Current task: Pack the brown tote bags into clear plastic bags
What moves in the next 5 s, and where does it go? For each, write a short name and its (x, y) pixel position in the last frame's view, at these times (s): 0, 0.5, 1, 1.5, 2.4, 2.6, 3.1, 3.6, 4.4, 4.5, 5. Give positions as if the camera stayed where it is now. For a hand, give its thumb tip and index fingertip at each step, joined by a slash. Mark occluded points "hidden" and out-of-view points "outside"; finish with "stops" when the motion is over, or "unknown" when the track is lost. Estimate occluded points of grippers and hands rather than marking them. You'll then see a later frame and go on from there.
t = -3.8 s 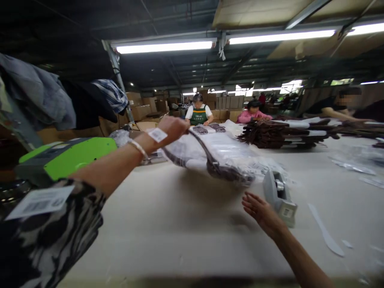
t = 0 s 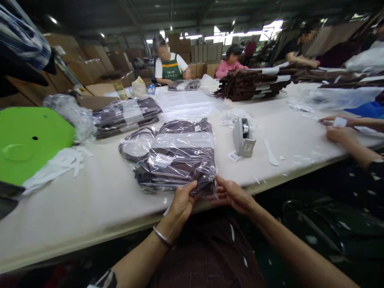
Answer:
left hand: (199, 181)/(196, 181) (210, 204)/(208, 203) (212, 178)/(216, 169) (211, 176)/(214, 174) (211, 185)/(218, 189) (212, 171)/(216, 175) (214, 173)/(211, 173) (215, 172)/(213, 171) (219, 166)/(217, 168) (220, 167)/(218, 168) (215, 165)/(214, 165)
right hand: (215, 176)/(211, 187) (213, 176)/(217, 175) (222, 187)/(215, 171) (214, 173)/(219, 171) (219, 172)/(221, 170) (217, 173)/(220, 171) (259, 136)/(259, 141) unknown

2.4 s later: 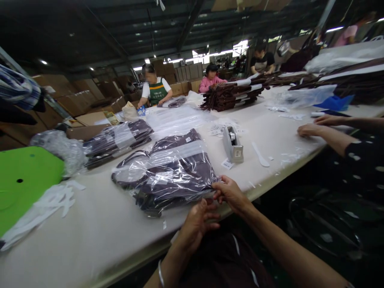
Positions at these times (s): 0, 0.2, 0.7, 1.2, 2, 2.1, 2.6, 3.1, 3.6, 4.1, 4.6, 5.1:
brown tote bag in clear plastic bag: (170, 171) (170, 171) (166, 175) (166, 176) (166, 172) (166, 173) (165, 173) (158, 173) (143, 189) (153, 205) (164, 221) (162, 168)
left hand: (206, 199)/(215, 202) (206, 184)/(211, 187) (209, 186)/(207, 186) (210, 184)/(208, 184) (212, 178)/(211, 180) (213, 178)/(212, 180) (208, 178)/(208, 177) (189, 189)/(190, 189) (108, 242)/(108, 239) unknown
right hand: (212, 184)/(215, 182) (210, 186)/(214, 183) (243, 143)/(245, 147) unknown

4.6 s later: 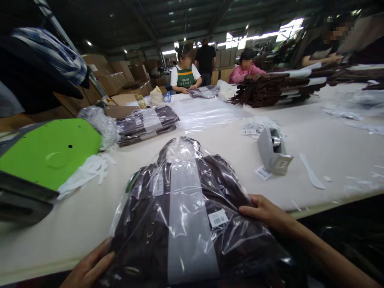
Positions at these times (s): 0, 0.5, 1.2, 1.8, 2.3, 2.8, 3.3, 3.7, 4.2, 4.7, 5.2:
brown tote bag in clear plastic bag: (187, 216) (192, 162) (193, 160) (188, 162) (183, 166) (186, 165) (189, 162) (190, 161) (183, 161) stops
left hand: (115, 245)/(119, 234) (181, 177)/(182, 168) (215, 195)/(220, 193) (213, 213)/(219, 202) (200, 218)/(203, 209) (208, 204)/(208, 203) (212, 202)/(210, 200) (210, 195)/(209, 198) (208, 193)/(203, 196) (206, 193)/(202, 195) (203, 194)/(202, 194)
right hand: (238, 209)/(237, 211) (230, 183)/(224, 182) (223, 197)/(226, 193) (215, 200)/(222, 203) (210, 197)/(220, 197) (210, 200)/(216, 196) (211, 198)/(217, 194) (214, 199)/(223, 197) (297, 147)/(297, 154) (288, 152)/(290, 156) (284, 175)/(288, 178)

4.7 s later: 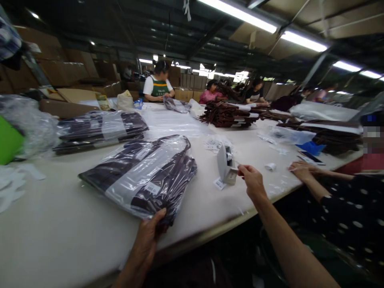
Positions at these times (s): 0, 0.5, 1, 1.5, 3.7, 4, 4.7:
brown tote bag in clear plastic bag: (147, 174) (160, 171) (159, 172) (158, 172) (164, 128) (122, 105) (103, 130)
left hand: (168, 209)/(165, 212) (165, 211)/(165, 211) (165, 212)/(166, 217) (165, 214)/(165, 217) (49, 120)/(60, 120) (51, 104)/(54, 108) (122, 140)/(118, 141)
right hand: (237, 167)/(239, 170) (235, 186)/(238, 188) (167, 217)/(176, 225) (175, 232)/(176, 222) (168, 104)/(172, 102) (132, 88)/(145, 81) (174, 168)/(167, 159)

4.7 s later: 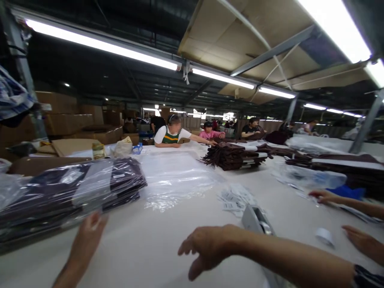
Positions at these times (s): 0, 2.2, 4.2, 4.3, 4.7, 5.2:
brown tote bag with white band and hang tags: hidden (237, 153) outside outside outside outside
right hand: (192, 287)/(177, 254) (248, 152)/(246, 154) (217, 246)/(208, 237) (214, 252)/(205, 234) (231, 263)/(226, 238) outside

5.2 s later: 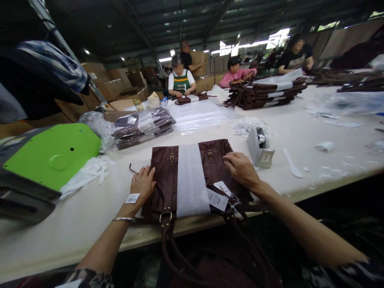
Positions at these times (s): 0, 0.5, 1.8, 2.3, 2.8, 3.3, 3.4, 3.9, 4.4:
left hand: (156, 179)/(157, 168) (212, 184)/(216, 185) (187, 169)/(185, 163) (212, 196)/(212, 191) (214, 166)/(213, 159) (166, 181)/(162, 168) (163, 184)/(158, 172) (157, 168)/(152, 172) (155, 171)/(155, 171)
right hand: (226, 164)/(223, 160) (226, 186)/(219, 182) (215, 178)/(217, 173) (221, 178)/(221, 172) (213, 174)/(218, 171) (216, 174)/(218, 176) (217, 171)/(218, 175) (229, 165)/(233, 165) (231, 162)/(232, 165)

